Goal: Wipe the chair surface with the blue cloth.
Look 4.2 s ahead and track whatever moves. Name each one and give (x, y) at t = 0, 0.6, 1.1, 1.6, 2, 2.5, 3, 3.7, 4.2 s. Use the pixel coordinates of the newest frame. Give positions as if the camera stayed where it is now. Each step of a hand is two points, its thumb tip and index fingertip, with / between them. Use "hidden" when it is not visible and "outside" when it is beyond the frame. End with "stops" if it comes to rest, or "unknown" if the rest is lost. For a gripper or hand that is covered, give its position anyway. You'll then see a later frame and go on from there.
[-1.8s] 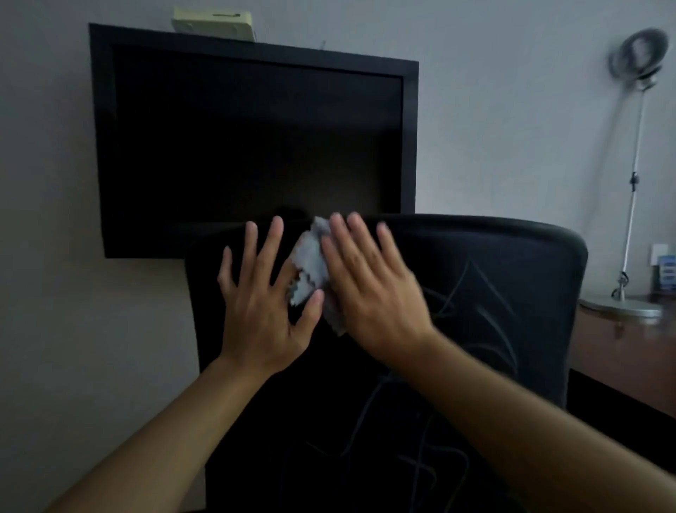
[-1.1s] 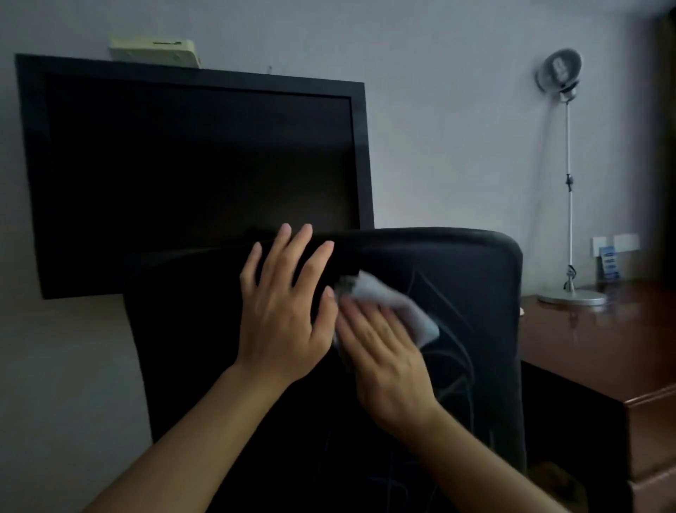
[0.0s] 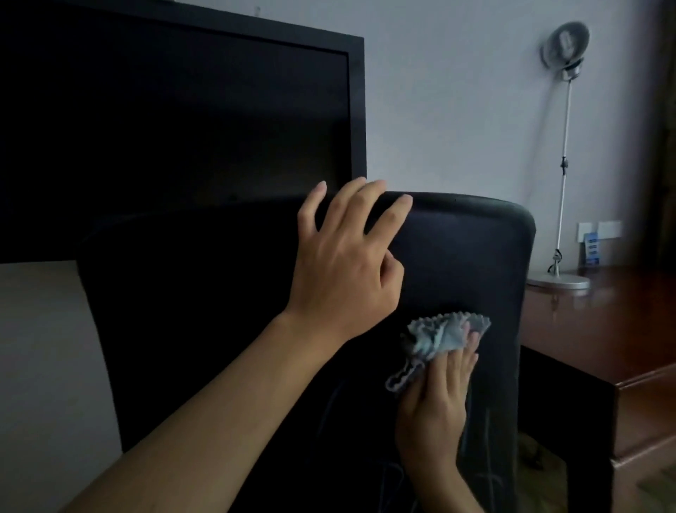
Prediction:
blue cloth: (438, 341) (458, 352) (468, 411) (396, 429) (386, 337) (315, 338) (249, 376) outside outside
left hand: (381, 249)/(395, 194) (405, 249)/(421, 196) (348, 326)/(373, 275) (317, 351)/(334, 307) (292, 379)/(312, 331) (215, 437)/(209, 379) outside/(134, 465) outside outside
right hand: (429, 361)/(450, 327) (446, 376)/(466, 342) (461, 435)/(476, 396) (389, 442)/(393, 400) (372, 352)/(386, 316) (302, 363)/(304, 321) (238, 398)/(237, 354) outside outside

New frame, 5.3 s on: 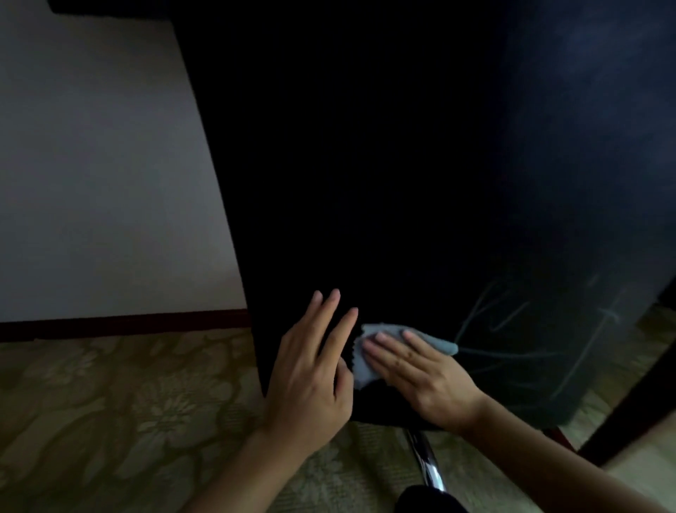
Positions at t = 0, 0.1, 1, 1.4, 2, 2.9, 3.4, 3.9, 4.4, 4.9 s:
blue cloth: (391, 349) (414, 347) (519, 295) (493, 329) (525, 356) (608, 305) (631, 204) (605, 218) outside (304, 262)
left hand: (341, 353)/(349, 305) (347, 359)/(361, 311) (429, 332)/(460, 294) (461, 320)/(503, 286) (459, 334)/(491, 319) (511, 318)/(536, 311) (503, 220)/(538, 205) (440, 169)/(489, 110) (323, 125)/(314, 26) (265, 302)/(247, 259)
right hand: (388, 369)/(368, 345) (416, 357)/(392, 333) (514, 310)/(526, 281) (473, 340)/(498, 320) (510, 370)/(561, 357) (583, 314)/(629, 285) (606, 218)/(660, 174) (602, 236)/(644, 186) outside (299, 300)/(279, 257)

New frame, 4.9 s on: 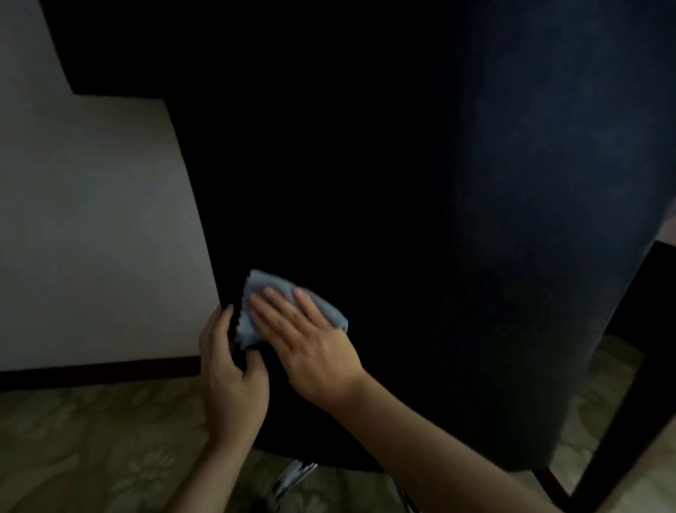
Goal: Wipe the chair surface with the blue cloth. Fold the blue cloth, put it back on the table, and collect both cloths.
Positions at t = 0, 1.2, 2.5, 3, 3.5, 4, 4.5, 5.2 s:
blue cloth: (283, 307) (541, 111) hidden hidden hidden hidden outside outside
left hand: (247, 345)/(231, 305) (427, 163)/(465, 127) unknown
right hand: (278, 342)/(261, 302) (530, 140)/(537, 87) unknown

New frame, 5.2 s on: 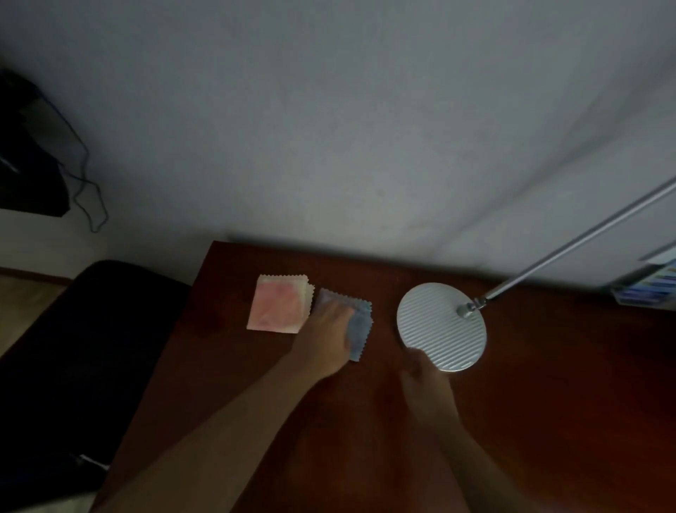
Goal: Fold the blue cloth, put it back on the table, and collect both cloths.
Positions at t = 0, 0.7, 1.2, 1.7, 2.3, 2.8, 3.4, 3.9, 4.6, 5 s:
blue cloth: (346, 323) (339, 287) (315, 288) (315, 288) (289, 302) hidden hidden hidden hidden hidden
pink and cream cloth: (280, 304) (280, 304) (281, 303) (354, 298) (339, 328) outside outside outside outside outside
wooden desk drawer: (408, 473) (408, 473) (408, 473) (408, 473) (408, 473) (408, 473) (408, 473) (312, 512) outside outside
left hand: (343, 335)/(352, 310) (360, 322)/(361, 298) (270, 304)/(251, 303) (334, 300)/(331, 296) (332, 325)/(330, 317) outside outside outside outside outside
right hand: (402, 373)/(400, 350) (362, 380)/(363, 355) (349, 352)/(355, 333) (369, 340)/(372, 333) (359, 349)/(362, 340) outside outside outside outside outside

